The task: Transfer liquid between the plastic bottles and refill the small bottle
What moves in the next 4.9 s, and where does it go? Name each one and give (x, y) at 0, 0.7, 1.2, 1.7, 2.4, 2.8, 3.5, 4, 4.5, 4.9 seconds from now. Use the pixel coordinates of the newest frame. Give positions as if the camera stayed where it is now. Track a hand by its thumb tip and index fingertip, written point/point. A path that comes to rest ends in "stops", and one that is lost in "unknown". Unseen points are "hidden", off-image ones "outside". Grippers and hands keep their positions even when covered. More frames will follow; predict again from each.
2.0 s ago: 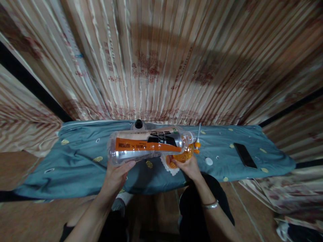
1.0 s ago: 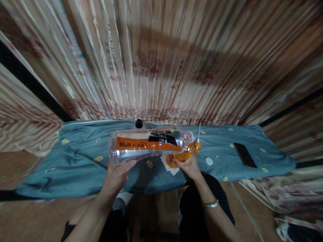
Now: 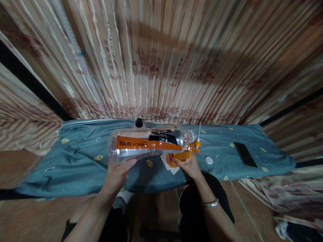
large clear plastic bottle with orange and black label: (148, 143) (148, 143) (148, 143) (148, 143) (149, 143) (149, 144) (149, 144) (149, 145) (149, 148) (150, 151)
left hand: (138, 156)/(133, 147) (139, 157)/(131, 144) (138, 157)/(132, 145) (139, 157)/(133, 146) (138, 158)/(131, 141) (138, 158)/(133, 149) (138, 160)/(131, 146) (135, 161)/(129, 144) (133, 164)/(133, 144) (135, 167)/(132, 148)

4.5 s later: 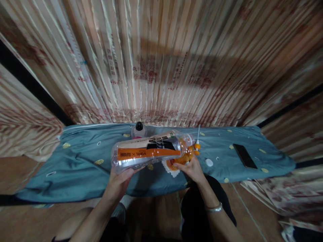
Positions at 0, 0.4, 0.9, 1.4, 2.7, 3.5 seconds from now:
large clear plastic bottle with orange and black label: (149, 151) (150, 153) (154, 155) (155, 156) (153, 153) (153, 152)
left hand: (134, 166)/(134, 147) (136, 169)/(133, 151) (138, 175)/(132, 153) (144, 183)/(126, 152) (141, 174)/(126, 149) (141, 172)/(126, 148)

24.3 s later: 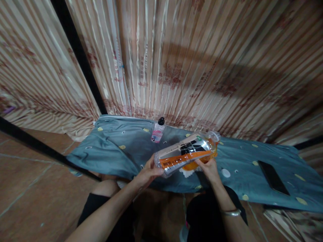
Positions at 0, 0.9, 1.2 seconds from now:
large clear plastic bottle with orange and black label: (185, 153) (189, 162) (190, 158)
left hand: (165, 171)/(166, 154) (181, 191)/(177, 161) (184, 186)/(179, 159)
right hand: (193, 157)/(196, 156) (195, 155)/(196, 148) (193, 156)/(196, 151)

